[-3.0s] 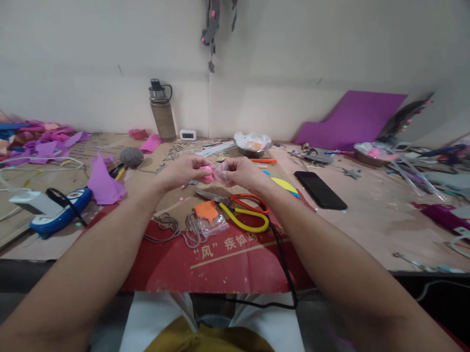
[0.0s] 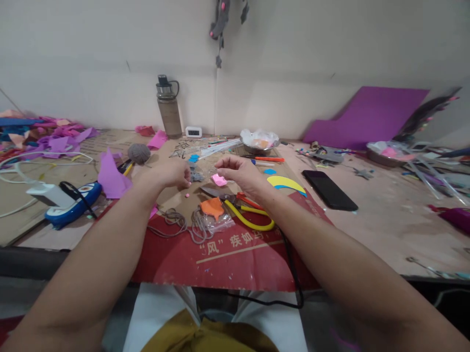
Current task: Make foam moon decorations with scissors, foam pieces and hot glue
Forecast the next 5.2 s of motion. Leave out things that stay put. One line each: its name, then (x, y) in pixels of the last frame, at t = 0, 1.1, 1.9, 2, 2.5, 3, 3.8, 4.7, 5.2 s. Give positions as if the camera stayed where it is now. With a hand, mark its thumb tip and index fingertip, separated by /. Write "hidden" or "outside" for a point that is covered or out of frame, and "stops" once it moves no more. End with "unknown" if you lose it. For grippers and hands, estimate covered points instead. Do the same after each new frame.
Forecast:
left hand: (186, 187)/(186, 186) (221, 170)/(218, 168) (223, 168)/(221, 165) (221, 164)/(218, 163) (223, 165)/(222, 167) (221, 158)/(220, 161) (225, 142)/(243, 155) unknown
right hand: (218, 173)/(217, 168) (219, 166)/(224, 163) (221, 164)/(226, 154) (219, 162)/(227, 154) (218, 164)/(227, 151) (218, 161)/(229, 148) (207, 161)/(209, 132) (197, 173)/(198, 138) (219, 161)/(216, 160)

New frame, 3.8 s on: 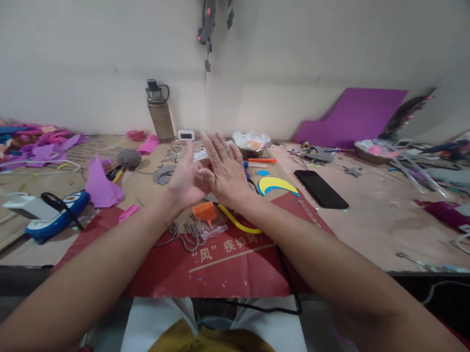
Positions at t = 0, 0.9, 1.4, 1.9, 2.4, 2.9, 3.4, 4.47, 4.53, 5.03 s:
clear bag of pink clay: (213, 183) (213, 183) (213, 183) (213, 183) (213, 183) (213, 183) (213, 183) (213, 181) (213, 181) (213, 171)
clear bag of orange clay: (206, 215) (206, 215) (206, 215) (206, 215) (212, 206) (220, 171) (217, 166) (207, 172) (200, 172) (194, 182)
right hand: (197, 167)/(199, 137) (188, 179)/(188, 143) (210, 166)/(208, 165) (210, 225)/(202, 213) (209, 199)/(205, 203) (210, 166)/(216, 172) (220, 158)/(221, 166) unknown

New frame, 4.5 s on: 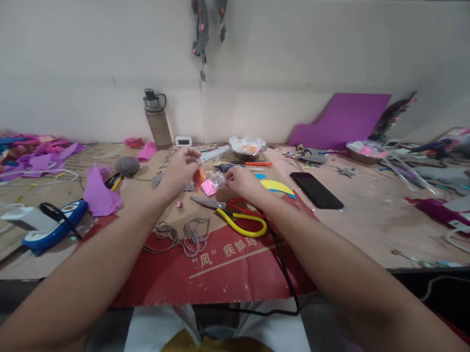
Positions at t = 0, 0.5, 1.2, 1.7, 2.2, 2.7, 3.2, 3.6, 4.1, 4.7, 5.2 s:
clear bag of pink clay: (211, 186) (211, 176) (210, 177) (211, 176) (212, 175) (213, 178) (215, 176) (214, 177) (212, 178) (220, 189) (221, 193)
clear bag of orange clay: (198, 177) (192, 187) (194, 189) (194, 189) (193, 188) (194, 188) (193, 188) (193, 186) (191, 186) (195, 178) (209, 172)
left hand: (198, 167)/(201, 157) (209, 169)/(210, 173) (211, 171)/(211, 174) (212, 169)/(211, 170) (211, 162)/(211, 170) (211, 163)/(215, 169) (213, 162)/(213, 167) (211, 158)/(210, 166) (213, 161)/(211, 166) (199, 154)/(201, 157) (211, 165)/(205, 155)
right hand: (228, 184)/(225, 184) (228, 167)/(219, 163) (223, 168)/(215, 163) (222, 166)/(211, 163) unknown

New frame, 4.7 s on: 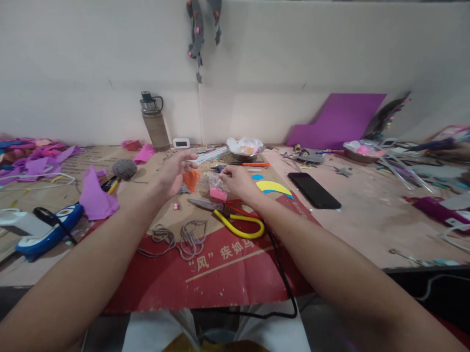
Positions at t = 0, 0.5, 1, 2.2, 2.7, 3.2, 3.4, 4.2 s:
clear bag of orange clay: (192, 180) (206, 174) (214, 172) (213, 176) stops
left hand: (196, 156)/(198, 159) (207, 167)/(201, 157) (204, 159)/(203, 166) (217, 171)/(214, 172) (215, 169)/(210, 173) (216, 170)/(212, 175) (215, 174)/(213, 177) (210, 175)/(207, 181)
right hand: (221, 174)/(220, 180) (218, 163)/(213, 169) (222, 163)/(220, 167) (214, 167)/(218, 173) (208, 171)/(213, 175) (212, 171)/(216, 177) (213, 172)/(214, 179) (219, 173)/(210, 172)

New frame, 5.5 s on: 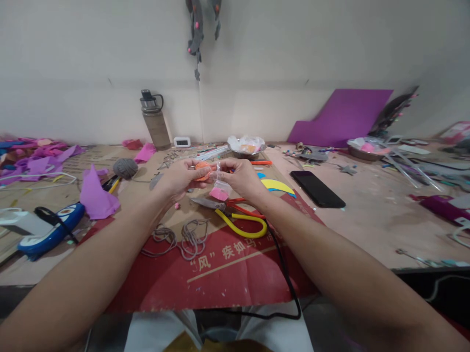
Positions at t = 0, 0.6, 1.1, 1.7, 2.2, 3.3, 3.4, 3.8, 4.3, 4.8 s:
clear bag of orange clay: (206, 173) (205, 171) (205, 172) (202, 168) (196, 168) (205, 190) stops
small orange clay ball: hidden hidden hidden hidden (222, 159) (214, 166) (212, 164) (214, 168) (208, 174) (208, 174)
left hand: (214, 169)/(207, 169) (208, 160)/(206, 165) (213, 163)/(205, 166) (214, 169)/(207, 165) (206, 165)/(201, 163) (214, 166)/(212, 174) (212, 165)/(210, 173) (214, 167)/(212, 172) (209, 178)/(208, 177) (207, 175)/(205, 175)
right hand: (210, 174)/(209, 172) (213, 169)/(213, 166) (211, 171)/(216, 171) (214, 170)/(218, 172) (220, 160)/(224, 161) (212, 171)/(213, 168) (211, 170)/(210, 167) (212, 170)/(213, 168) (211, 174)/(208, 176) (210, 172)/(212, 174)

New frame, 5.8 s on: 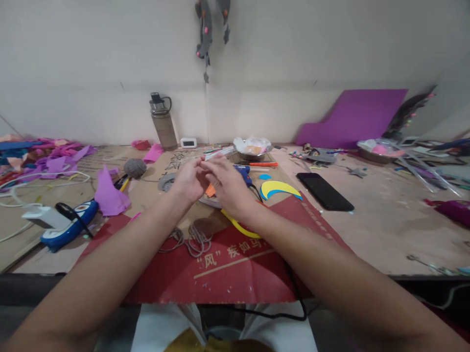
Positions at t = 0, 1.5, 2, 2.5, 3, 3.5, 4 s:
right hand: (206, 173)/(198, 165) (164, 201)/(171, 162) (151, 199)/(160, 163) (160, 170)/(162, 146) (178, 155)/(172, 151) (183, 154)/(177, 157) (177, 175)/(174, 160)

